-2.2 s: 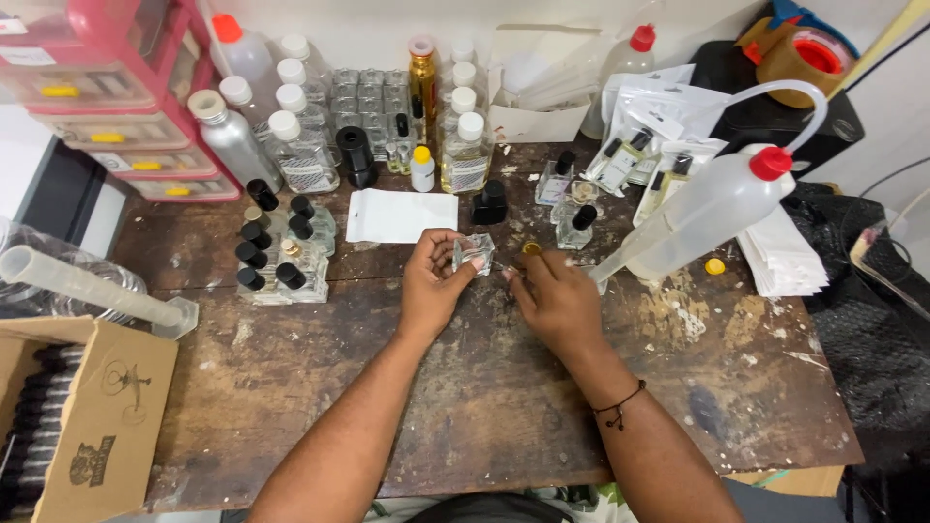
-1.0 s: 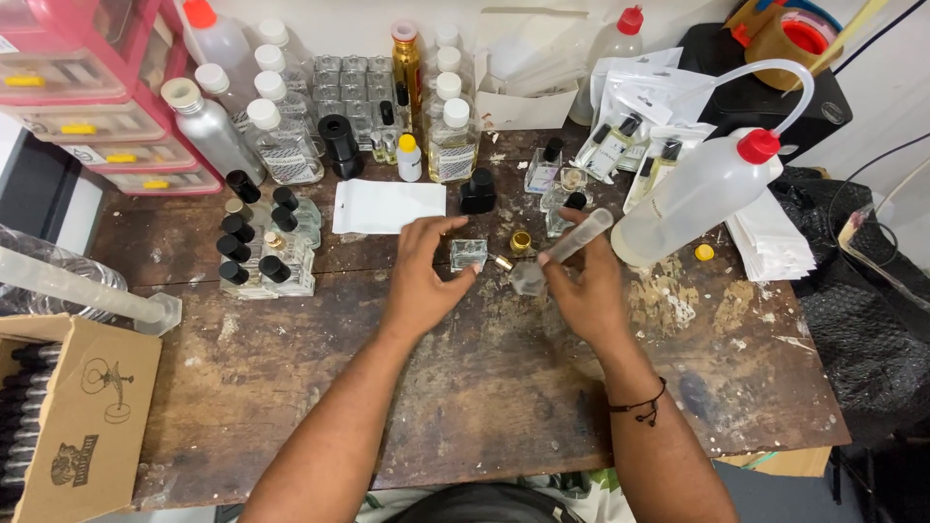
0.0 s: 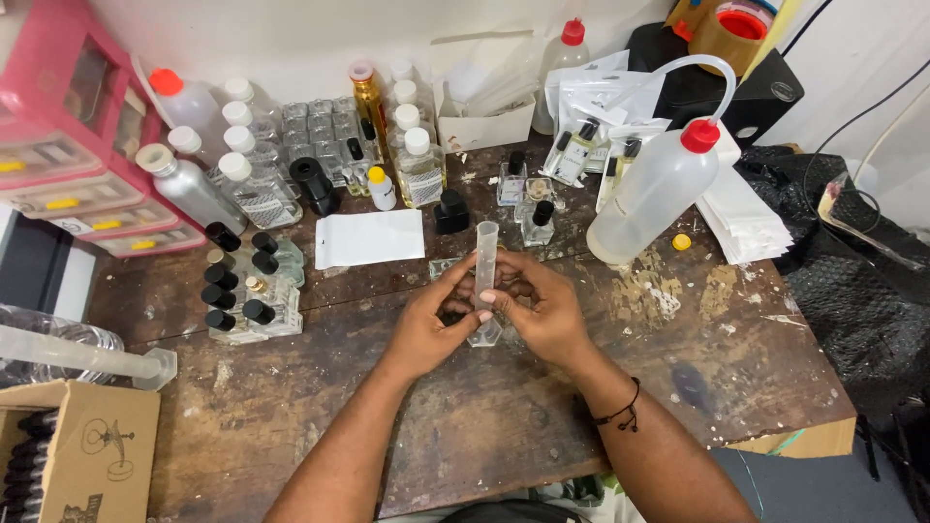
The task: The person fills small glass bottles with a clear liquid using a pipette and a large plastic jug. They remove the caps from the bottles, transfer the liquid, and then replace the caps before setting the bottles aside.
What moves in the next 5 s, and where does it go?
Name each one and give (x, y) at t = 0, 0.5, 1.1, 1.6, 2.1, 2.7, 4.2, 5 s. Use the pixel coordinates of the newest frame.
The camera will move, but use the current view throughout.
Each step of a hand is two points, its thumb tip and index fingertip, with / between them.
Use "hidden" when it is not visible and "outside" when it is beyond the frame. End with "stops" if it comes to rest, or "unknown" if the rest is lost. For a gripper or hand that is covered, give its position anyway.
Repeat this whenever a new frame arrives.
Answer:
small clear plastic measuring cylinder: (485, 279) (477, 280) (462, 270) (456, 266) (453, 264) (454, 265) stops
large plastic squeeze bottle with red cap and curved tube: (651, 193) (652, 196) (595, 231) (573, 236) (577, 236) (582, 235) (590, 235) (590, 235)
left hand: (484, 316)/(476, 253) (479, 314)/(460, 247) (462, 304)/(440, 239) (459, 298)/(436, 234) (459, 297)/(434, 233) (458, 297)/(435, 234) (463, 300)/(442, 237) (464, 300)/(444, 237)
right hand: (483, 294)/(493, 254) (630, 218)/(745, 164) (549, 253)/(629, 191) (527, 270)/(603, 194) (533, 269)/(608, 197) (537, 260)/(617, 193) (544, 256)/(626, 196) (545, 256)/(626, 196)

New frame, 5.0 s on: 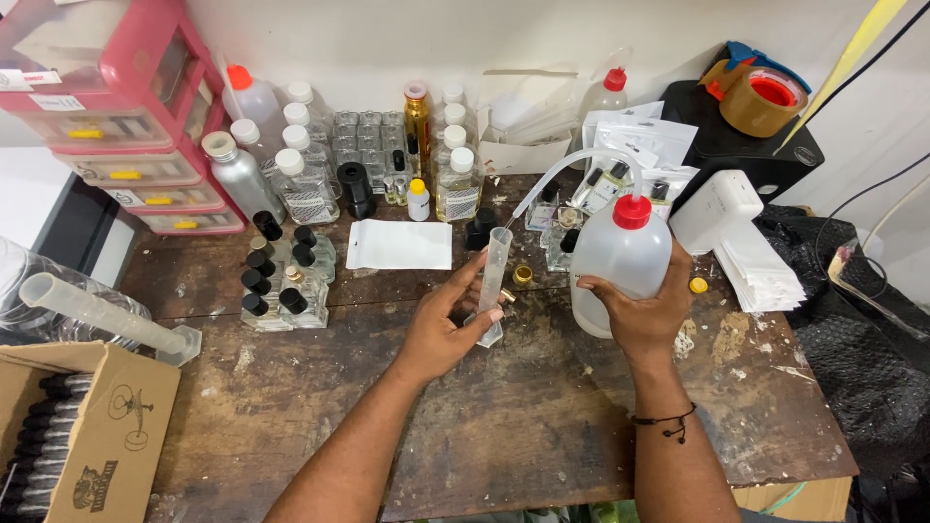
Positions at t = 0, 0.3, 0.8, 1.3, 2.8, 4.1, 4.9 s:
small clear plastic measuring cylinder: (494, 282) (495, 283) (496, 283) (495, 284) (502, 281) (540, 285) (559, 270)
large plastic squeeze bottle with red cap and curved tube: (620, 266) (620, 265) (620, 266) (617, 268) (675, 240) stops
left hand: (495, 313)/(484, 250) (494, 314)/(484, 250) (495, 316)/(485, 252) (495, 314)/(485, 252) (488, 309)/(489, 256) (506, 319)/(507, 268) (476, 296)/(468, 270)
right hand: (577, 280)/(661, 232) (579, 277)/(660, 233) (579, 280)/(659, 235) (578, 279)/(658, 235) (666, 241)/(729, 225) (524, 302)/(529, 288) (552, 279)/(565, 257)

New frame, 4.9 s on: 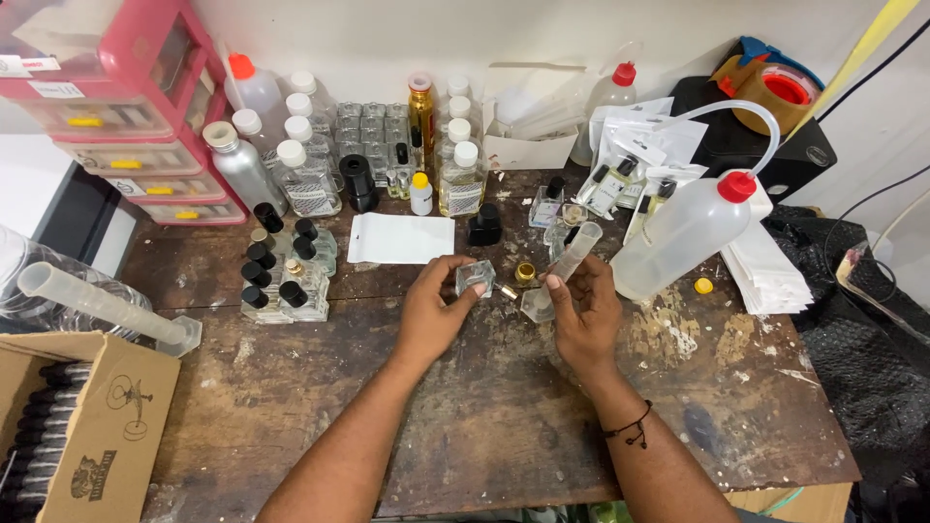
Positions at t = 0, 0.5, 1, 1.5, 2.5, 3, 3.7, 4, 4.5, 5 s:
small square glass perfume bottle: (475, 278) (476, 281) (479, 289) (486, 296) stops
small clear plastic measuring cylinder: (564, 267) (553, 270) (542, 271) (553, 271) stops
left hand: (478, 292)/(471, 265) (486, 289)/(480, 255) (487, 296)/(485, 251) (497, 302)/(498, 259) stops
right hand: (556, 277)/(570, 254) (551, 281)/(560, 254) (547, 281)/(542, 249) (560, 282)/(537, 256) stops

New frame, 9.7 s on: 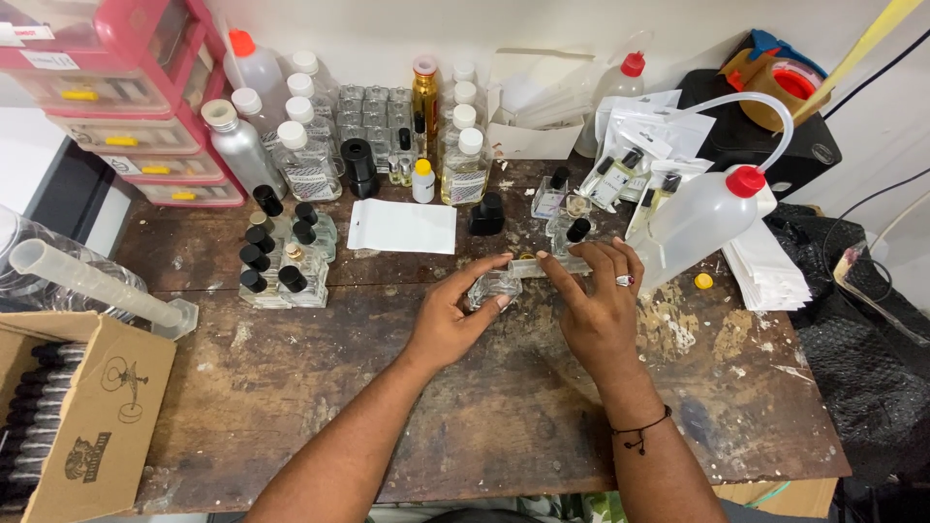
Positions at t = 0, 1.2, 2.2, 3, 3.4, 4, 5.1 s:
small square glass perfume bottle: (494, 288) (494, 288) (496, 289) (495, 289) (495, 289) (493, 288) (463, 265)
small clear plastic measuring cylinder: (559, 266) (560, 266) (560, 267) (560, 267) (560, 267) (553, 267) (536, 209)
left hand: (504, 294)/(508, 257) (505, 296)/(506, 257) (505, 297)/(507, 258) (505, 293)/(507, 255) (503, 294)/(506, 257) (504, 292)/(504, 249) (475, 271)/(462, 237)
right hand: (573, 267)/(541, 254) (573, 267)/(542, 254) (573, 268)/(540, 256) (572, 268)/(540, 255) (574, 268)/(541, 254) (563, 274)/(544, 251) (539, 218)/(570, 181)

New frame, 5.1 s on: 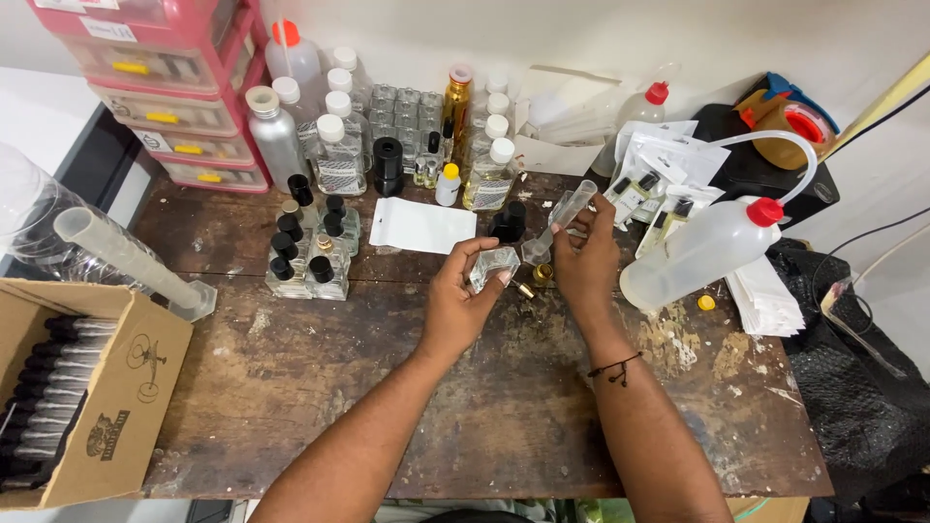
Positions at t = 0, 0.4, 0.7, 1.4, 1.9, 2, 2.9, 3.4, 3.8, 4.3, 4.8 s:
small square glass perfume bottle: (493, 267) (494, 264) (494, 264) (499, 266) (508, 277) (510, 278) (518, 298) (519, 306) (511, 296) (513, 302) (523, 304)
gold spray pump head with dip tube: (526, 289) (526, 289) (527, 287) (572, 262) (577, 268) (578, 269) (557, 289) (547, 296) (550, 285) (545, 299) (528, 271)
left hand: (503, 274)/(495, 240) (505, 274)/(495, 246) (507, 275)/(496, 248) (510, 279)/(499, 251) (518, 291)/(510, 263) (521, 293)/(514, 265) (534, 310)/(538, 277) (536, 318)/(539, 285) (530, 310)/(531, 277) (535, 319)/(533, 285) (518, 313)/(535, 288)
right hand: (562, 228)/(595, 195) (570, 243)/(597, 221) (517, 301)/(532, 286) (573, 275)/(570, 259) (583, 268)/(570, 263) (581, 270)/(570, 263) (548, 297)/(545, 282) (543, 288)/(567, 315) (549, 299)/(540, 274) (535, 300)/(548, 300) (546, 279)/(543, 308)

